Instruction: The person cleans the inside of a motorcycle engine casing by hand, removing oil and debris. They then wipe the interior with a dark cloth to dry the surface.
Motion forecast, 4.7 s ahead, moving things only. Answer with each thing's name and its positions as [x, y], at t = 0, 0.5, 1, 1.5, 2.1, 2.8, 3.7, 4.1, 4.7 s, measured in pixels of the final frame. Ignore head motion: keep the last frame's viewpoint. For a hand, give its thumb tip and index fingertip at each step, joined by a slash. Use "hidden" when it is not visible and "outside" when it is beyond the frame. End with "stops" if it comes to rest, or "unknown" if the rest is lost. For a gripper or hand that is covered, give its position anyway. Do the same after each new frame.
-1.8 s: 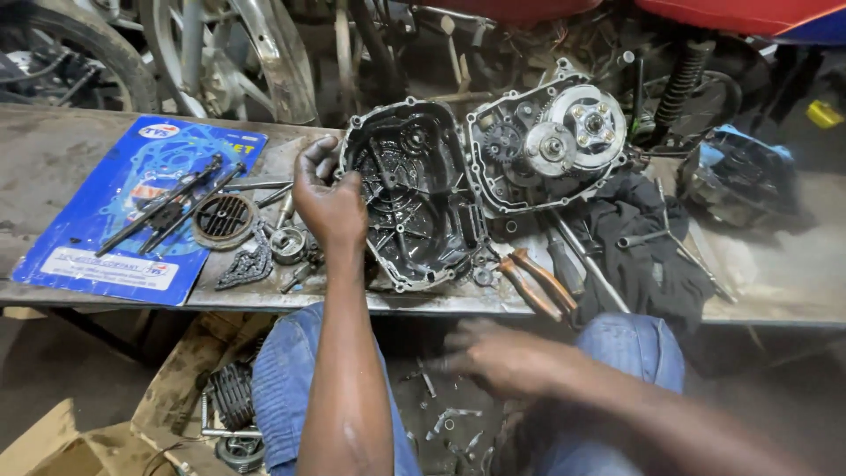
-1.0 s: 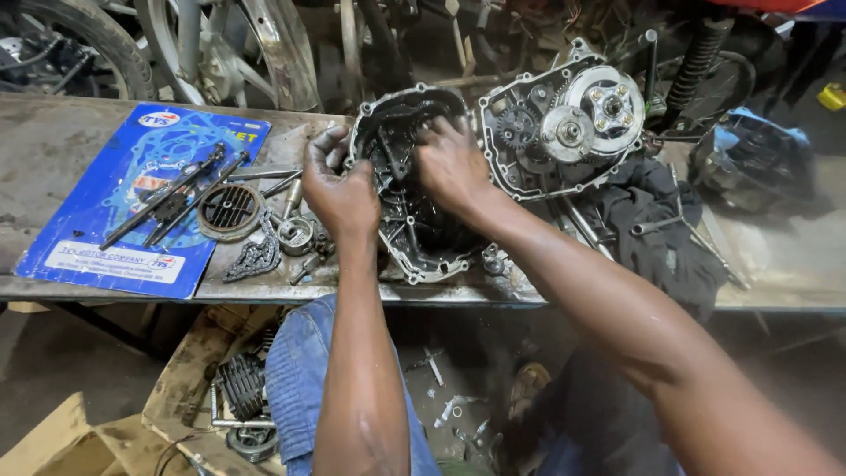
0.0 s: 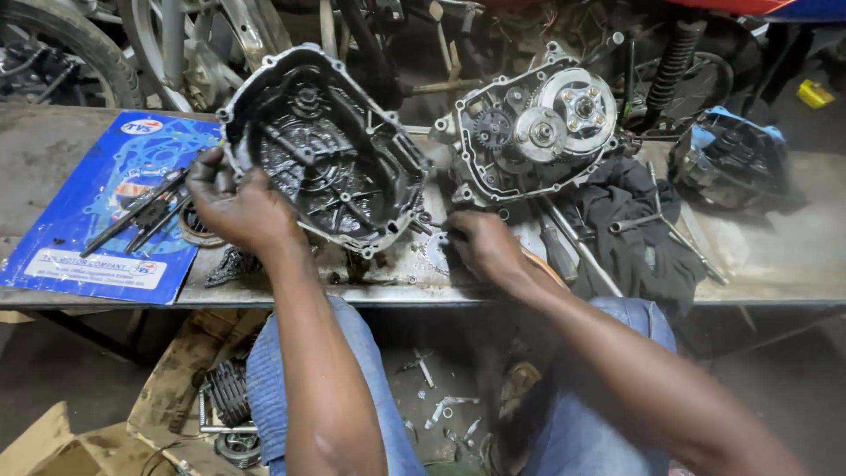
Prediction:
oily black engine casing cover: [324, 149] [325, 158] [365, 157] [365, 156] [374, 157] stops
left hand: [261, 173]/[218, 156] [266, 180]/[221, 159] [317, 176]/[282, 144] [316, 169]/[282, 141] [322, 176]/[295, 144] [327, 169]/[298, 132] stops
right hand: [456, 243]/[445, 229] [476, 218]/[468, 204] [379, 193]/[375, 182] [378, 201]/[376, 205] [360, 193]/[360, 194] [385, 211]/[378, 198] [385, 210]/[371, 200] [372, 209]/[360, 200] [369, 198]/[369, 191]

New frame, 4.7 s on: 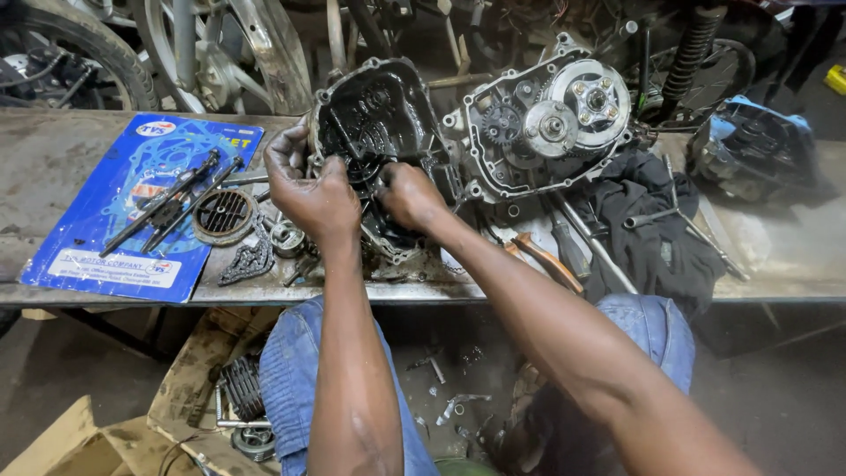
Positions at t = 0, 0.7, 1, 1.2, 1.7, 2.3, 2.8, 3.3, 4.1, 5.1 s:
oily black engine casing cover: [383, 155] [386, 154] [378, 154] [382, 156] [387, 162] [395, 159] [403, 161] [395, 163] [406, 174] [393, 169]
left hand: [328, 168]/[303, 134] [336, 165]/[306, 129] [333, 164]/[303, 126] [334, 161]/[305, 124] [336, 166]/[304, 126] [344, 164]/[313, 125] [348, 166]/[321, 126] [341, 165]/[312, 118] [345, 169]/[317, 119] [337, 159]/[297, 121]
right hand: [376, 194]/[376, 188] [369, 207]/[380, 210] [390, 175]/[387, 185] [422, 235]/[432, 248] [423, 244]/[419, 247] [364, 205]/[371, 201] [360, 199]/[361, 194] [433, 292]/[443, 303] [435, 333]/[419, 322] [435, 308]/[408, 269]

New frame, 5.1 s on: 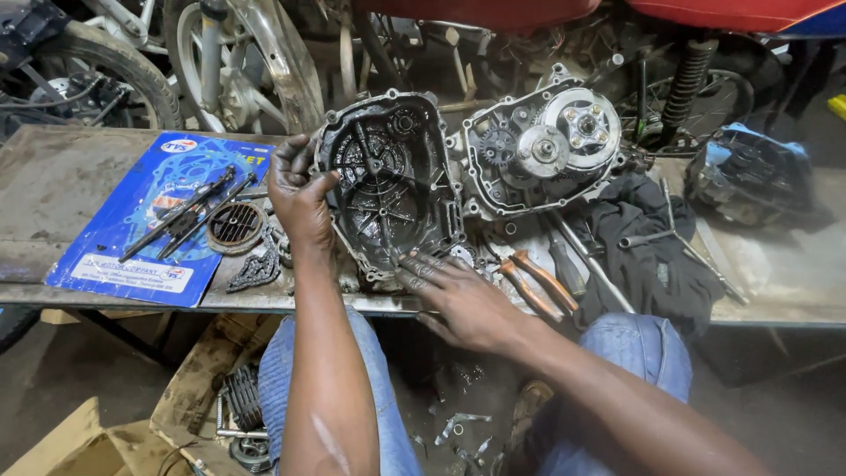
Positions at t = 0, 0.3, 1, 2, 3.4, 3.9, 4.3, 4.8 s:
oily black engine casing cover: [389, 185] [396, 186] [393, 182] [396, 184] [402, 188] [398, 190] [392, 190] [398, 200]
dark cloth: [644, 249] [644, 249] [644, 249] [644, 249] [634, 238] [694, 173] [650, 177] [529, 186]
left hand: [337, 175]/[301, 140] [345, 180]/[323, 138] [343, 177]/[317, 133] [351, 180]/[326, 131] [353, 181]/[331, 135] [344, 180]/[320, 141] [344, 182]/[318, 142] [363, 160]/[344, 124]
right hand: [425, 318]/[401, 280] [411, 292]/[405, 267] [348, 142]/[347, 145] [396, 214]/[398, 230] [694, 188]/[681, 176] outside unknown

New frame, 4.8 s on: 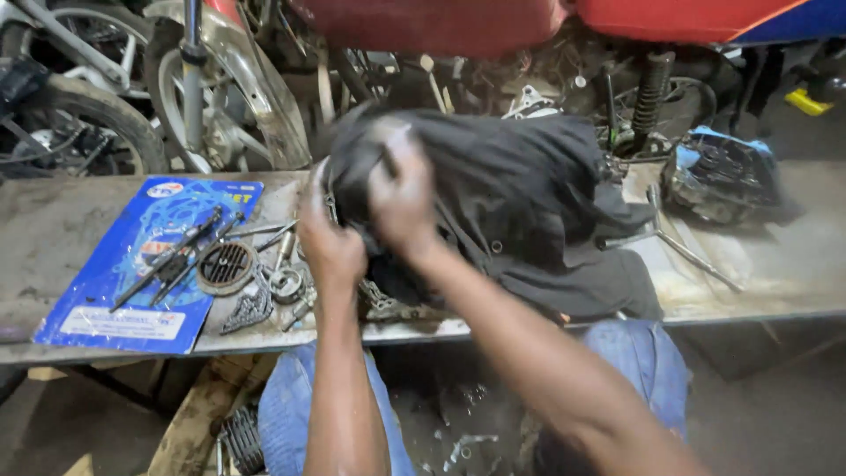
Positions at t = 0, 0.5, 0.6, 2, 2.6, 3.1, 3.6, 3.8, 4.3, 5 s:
left hand: [349, 189]/[329, 156] [339, 214]/[330, 170] [338, 224]/[332, 166] [338, 225]/[316, 172] [338, 231]/[324, 176] [335, 228]/[317, 175] [337, 228]/[330, 177] [340, 230]/[335, 180] [347, 213]/[326, 163] [340, 197]/[332, 167]
right hand: [373, 159]/[372, 131] [346, 141]/[358, 130] [381, 112]/[381, 116] [367, 139]/[361, 124] [326, 106]/[335, 126] [393, 118]/[394, 112] [351, 134]/[358, 138] [374, 117]/[378, 112] [404, 118]/[401, 119] [367, 161]/[356, 144]

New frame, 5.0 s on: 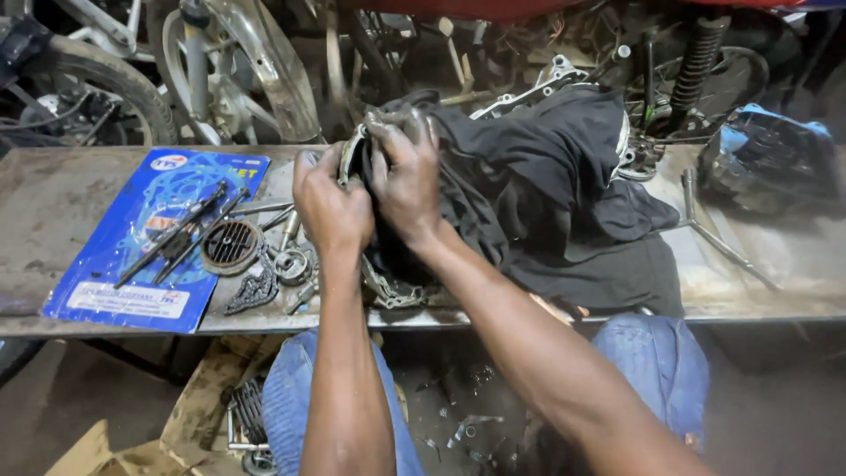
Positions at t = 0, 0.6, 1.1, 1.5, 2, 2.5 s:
oily black engine casing cover: [400, 212] [399, 215] [398, 214] [399, 210] [403, 212] [374, 199]
dark cloth: [533, 198] [530, 206] [526, 199] [531, 194] [539, 204] [551, 202]
left hand: [348, 181]/[338, 147] [352, 185]/[341, 151] [349, 183]/[340, 148] [349, 186]/[340, 148] [348, 187]/[337, 151] [323, 185]/[307, 153]
right hand: [377, 141]/[365, 123] [400, 151]/[385, 126] [387, 151]/[366, 134] [394, 150]/[373, 133] [417, 165]/[409, 138] [482, 98]/[467, 70]

